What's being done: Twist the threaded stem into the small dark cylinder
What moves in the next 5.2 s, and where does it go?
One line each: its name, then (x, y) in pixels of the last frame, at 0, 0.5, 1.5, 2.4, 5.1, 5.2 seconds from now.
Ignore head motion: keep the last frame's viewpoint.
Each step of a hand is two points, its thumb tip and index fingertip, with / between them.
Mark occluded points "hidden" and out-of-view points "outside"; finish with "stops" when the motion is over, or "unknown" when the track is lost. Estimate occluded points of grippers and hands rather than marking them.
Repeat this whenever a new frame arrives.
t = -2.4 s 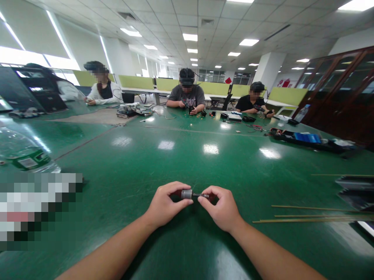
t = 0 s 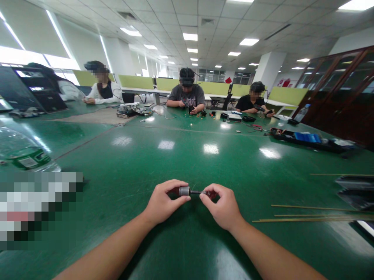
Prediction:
small dark cylinder with silver collar and shaft: (184, 191) (183, 190) (182, 189) (158, 174) hidden hidden
left hand: (189, 198)/(189, 186) (189, 197)/(188, 186) (187, 196)/(186, 185) (164, 170)/(165, 169) unknown
right hand: (204, 194)/(204, 197) (203, 194)/(204, 196) (204, 194)/(205, 197) (209, 187)/(208, 204) (190, 273)/(179, 258) (190, 272)/(178, 257)

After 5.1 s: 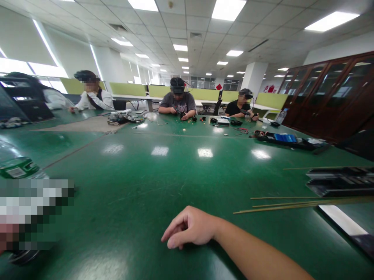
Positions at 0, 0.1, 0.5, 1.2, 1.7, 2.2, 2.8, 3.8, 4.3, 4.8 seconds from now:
small dark cylinder with silver collar and threaded stem: hidden hidden hidden (169, 180) (171, 193) stops
right hand: (170, 249)/(163, 241) (170, 249)/(163, 240) (170, 250)/(161, 236) (186, 193)/(187, 182) (181, 202)/(181, 187) (182, 200)/(180, 188) (181, 198)/(178, 195) (180, 200)/(179, 198) stops

